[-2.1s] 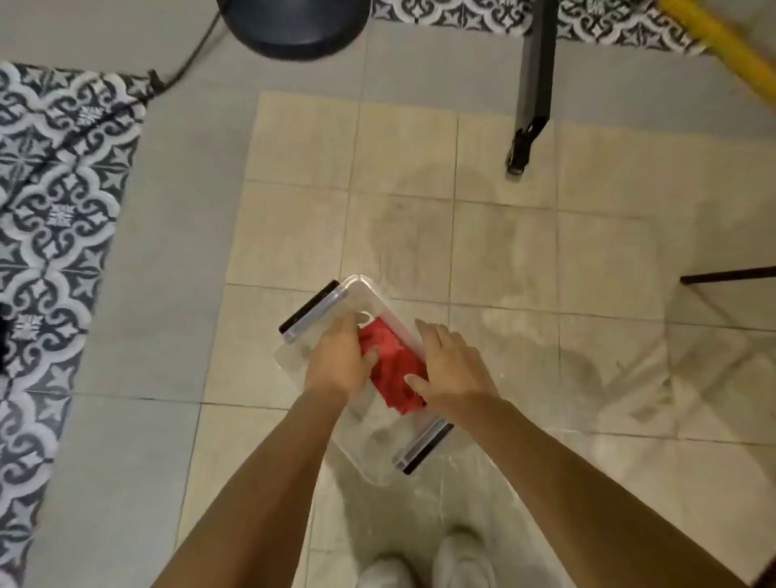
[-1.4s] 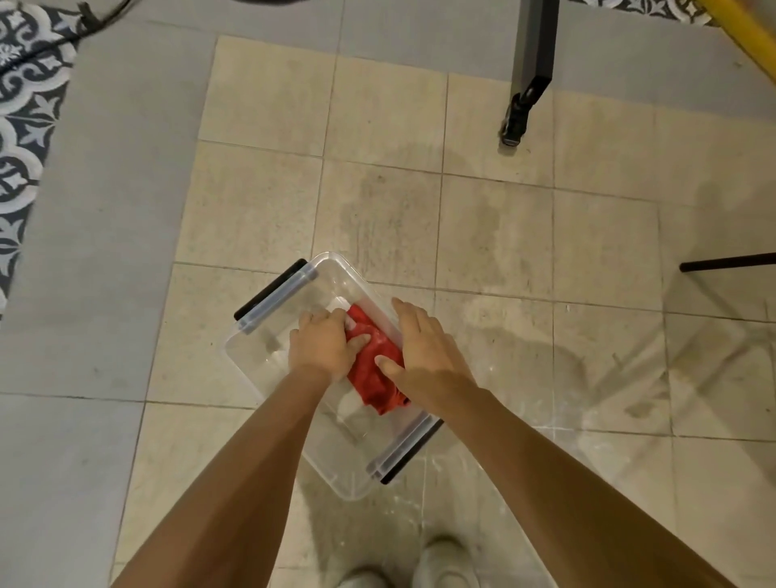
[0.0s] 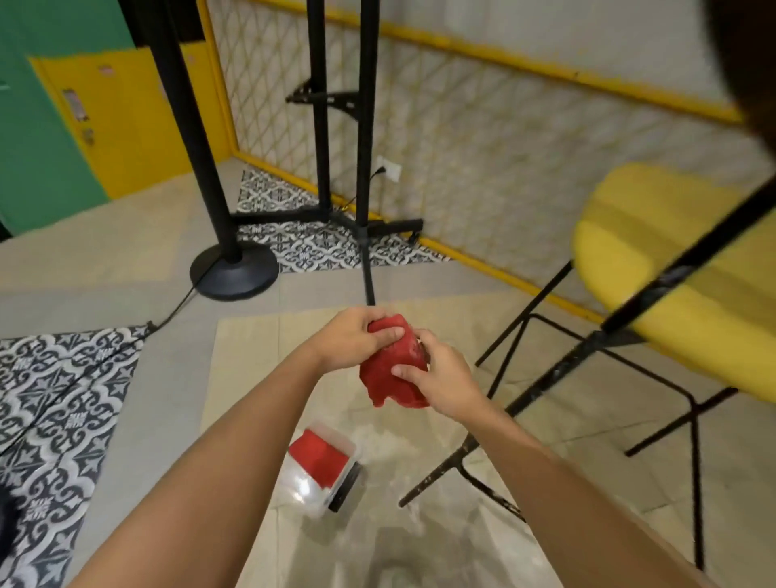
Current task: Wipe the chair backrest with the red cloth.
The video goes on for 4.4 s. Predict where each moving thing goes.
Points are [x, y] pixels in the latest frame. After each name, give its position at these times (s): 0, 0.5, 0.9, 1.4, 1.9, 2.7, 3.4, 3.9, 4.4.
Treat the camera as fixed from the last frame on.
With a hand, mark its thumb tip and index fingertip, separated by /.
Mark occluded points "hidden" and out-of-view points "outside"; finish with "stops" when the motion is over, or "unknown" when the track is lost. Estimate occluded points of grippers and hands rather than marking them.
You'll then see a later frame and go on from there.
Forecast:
red cloth: [393, 361] [615, 307] outside outside hidden outside outside outside outside
left hand: [402, 329]/[408, 334] [632, 191]/[625, 185] outside outside outside outside outside outside outside/[747, 76]
right hand: [392, 368]/[398, 327] [592, 339]/[626, 318] outside unknown

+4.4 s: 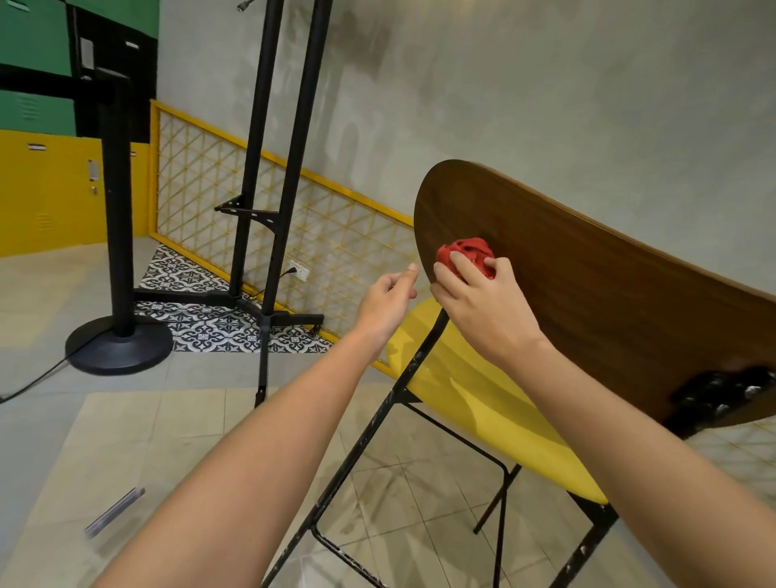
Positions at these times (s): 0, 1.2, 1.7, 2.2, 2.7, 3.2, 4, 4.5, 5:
red cloth: [466, 261] [478, 250] [483, 264] [487, 270] [489, 278] [479, 272] [461, 291] [444, 298] [448, 289]
left hand: [413, 262]/[416, 273] [429, 253]/[432, 263] [437, 253]/[437, 262] [442, 246]/[443, 250] [445, 253]/[452, 257] [436, 265]/[441, 270] [426, 279]/[428, 284] [415, 287]/[425, 294] [410, 288]/[414, 293]
right hand: [463, 309]/[445, 281] [473, 285]/[455, 262] [481, 293]/[460, 279] [482, 298]/[463, 281] [485, 303]/[466, 289] [481, 305]/[459, 290] [459, 316]/[442, 310] [440, 325]/[429, 320] [441, 314]/[429, 308]

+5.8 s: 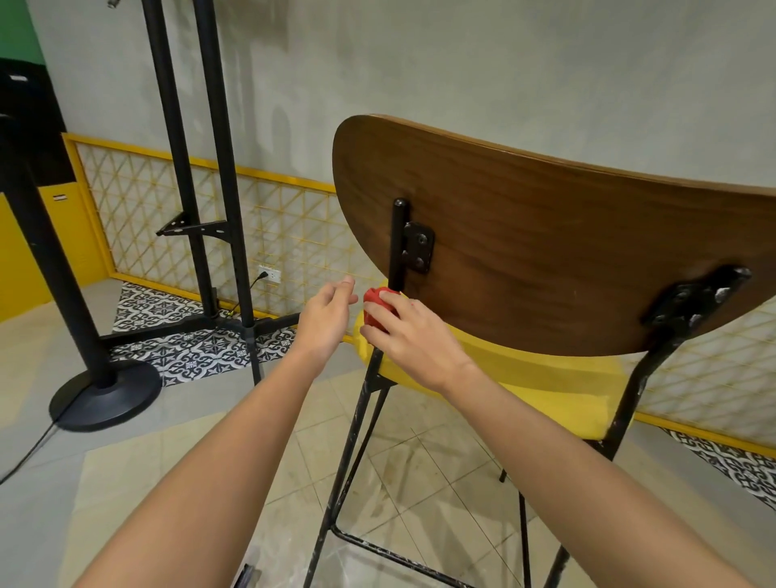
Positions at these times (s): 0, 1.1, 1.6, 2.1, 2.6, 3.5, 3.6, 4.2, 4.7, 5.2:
red cloth: [380, 307] [371, 348] [381, 345] [392, 326] [385, 350] [368, 314] [364, 312] [364, 345] [367, 360] [376, 347]
left hand: [347, 277]/[357, 280] [359, 305]/[366, 311] [353, 300]/[358, 301] [351, 297]/[355, 301] [356, 304]/[363, 308] [341, 307]/[351, 315] [335, 308]/[346, 315] [344, 320]/[356, 328] stops
right hand: [387, 328]/[374, 327] [381, 360]/[370, 365] [401, 376]/[371, 354] [401, 365]/[379, 326] [397, 387]/[374, 340] [383, 348]/[374, 332] [378, 337]/[372, 331] [387, 361]/[365, 350] [384, 371]/[364, 367] [393, 363]/[368, 351]

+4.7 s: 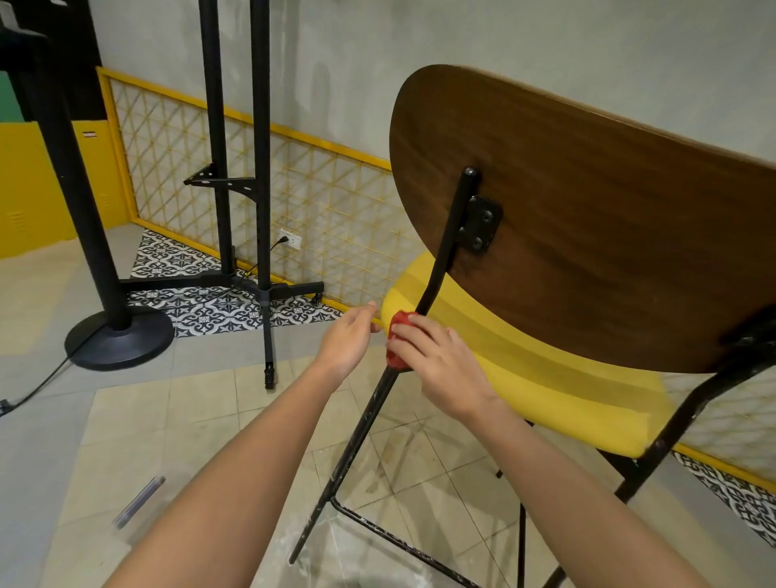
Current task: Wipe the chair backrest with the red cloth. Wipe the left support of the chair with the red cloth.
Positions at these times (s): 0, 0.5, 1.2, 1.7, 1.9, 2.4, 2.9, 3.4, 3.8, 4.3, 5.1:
red cloth: [400, 339] [411, 327] [403, 353] [404, 361] [402, 374] [378, 355] [370, 378] [378, 383] [379, 379] [377, 382] [349, 411]
left hand: [372, 300]/[383, 309] [374, 295]/[387, 305] [375, 307]/[386, 313] [372, 324]/[380, 331] [363, 329]/[372, 335] [356, 329]/[368, 334] [339, 331]/[356, 336] [334, 341]/[349, 346] [339, 360]/[353, 364] [345, 359]/[355, 363] [329, 387]/[357, 394]
right hand: [418, 354]/[394, 346] [427, 345]/[401, 330] [425, 385]/[398, 355] [422, 388]/[398, 367] [422, 406]/[397, 386] [386, 366]/[381, 357] [384, 385]/[383, 380] [397, 407]/[375, 390] [393, 404]/[374, 387] [392, 401]/[368, 386] [354, 400]/[354, 387]

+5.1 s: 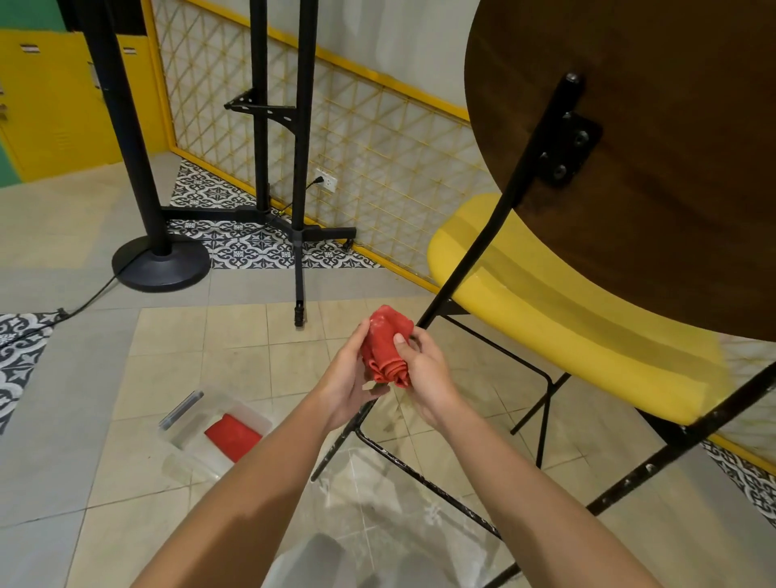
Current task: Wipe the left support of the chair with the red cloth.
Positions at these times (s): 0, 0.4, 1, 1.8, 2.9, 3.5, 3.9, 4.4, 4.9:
red cloth: [388, 346] [379, 334] [407, 344] [381, 369] [383, 370] [400, 356] [406, 342] [382, 371] [414, 378]
left hand: [371, 320]/[396, 331] [386, 311]/[362, 309] [407, 332]/[405, 315] [387, 354]/[383, 341] [386, 352]/[381, 340] [409, 350]/[398, 329] [415, 332]/[407, 314] [388, 359]/[371, 351] [408, 361]/[412, 386]
right hand: [394, 335]/[394, 323] [429, 342]/[429, 349] [440, 343]/[438, 345] [410, 370]/[411, 346] [403, 375]/[409, 349] [430, 362]/[437, 338] [423, 363]/[427, 337] [419, 365]/[420, 351] [426, 357]/[396, 378]

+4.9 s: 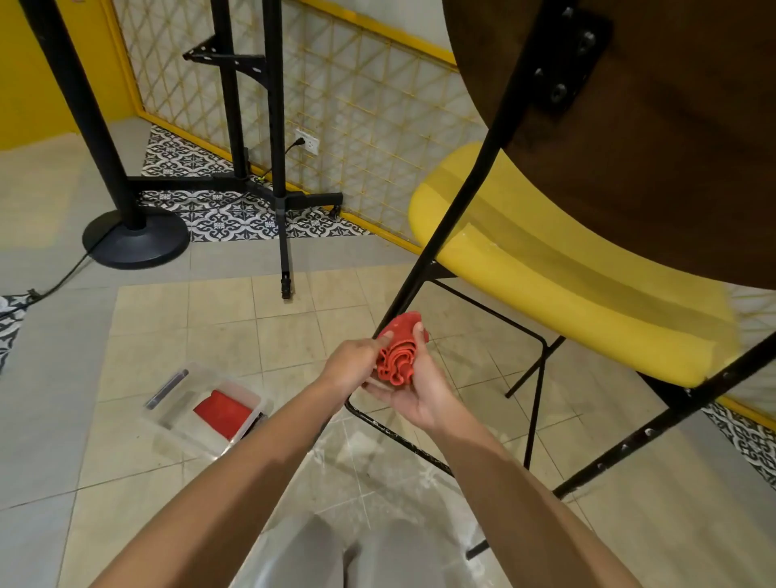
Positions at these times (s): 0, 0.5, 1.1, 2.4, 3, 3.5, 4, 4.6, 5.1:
red cloth: [399, 348] [418, 315] [403, 332] [378, 364] [376, 385] [348, 383] [366, 352] [354, 374] [346, 375]
left hand: [391, 331]/[397, 357] [361, 318]/[356, 315] [353, 321]/[349, 317] [345, 342]/[345, 339] [358, 366]/[356, 371] [339, 357]/[354, 366] [366, 337]/[364, 326] [356, 356]/[356, 348] [348, 353]/[352, 350]
right hand: [410, 326]/[380, 349] [419, 295]/[433, 290] [406, 314]/[413, 319] [382, 346]/[387, 350] [375, 367]/[376, 372] [359, 366]/[354, 384] [403, 357]/[399, 360] [392, 347]/[371, 354] [392, 353]/[371, 359]

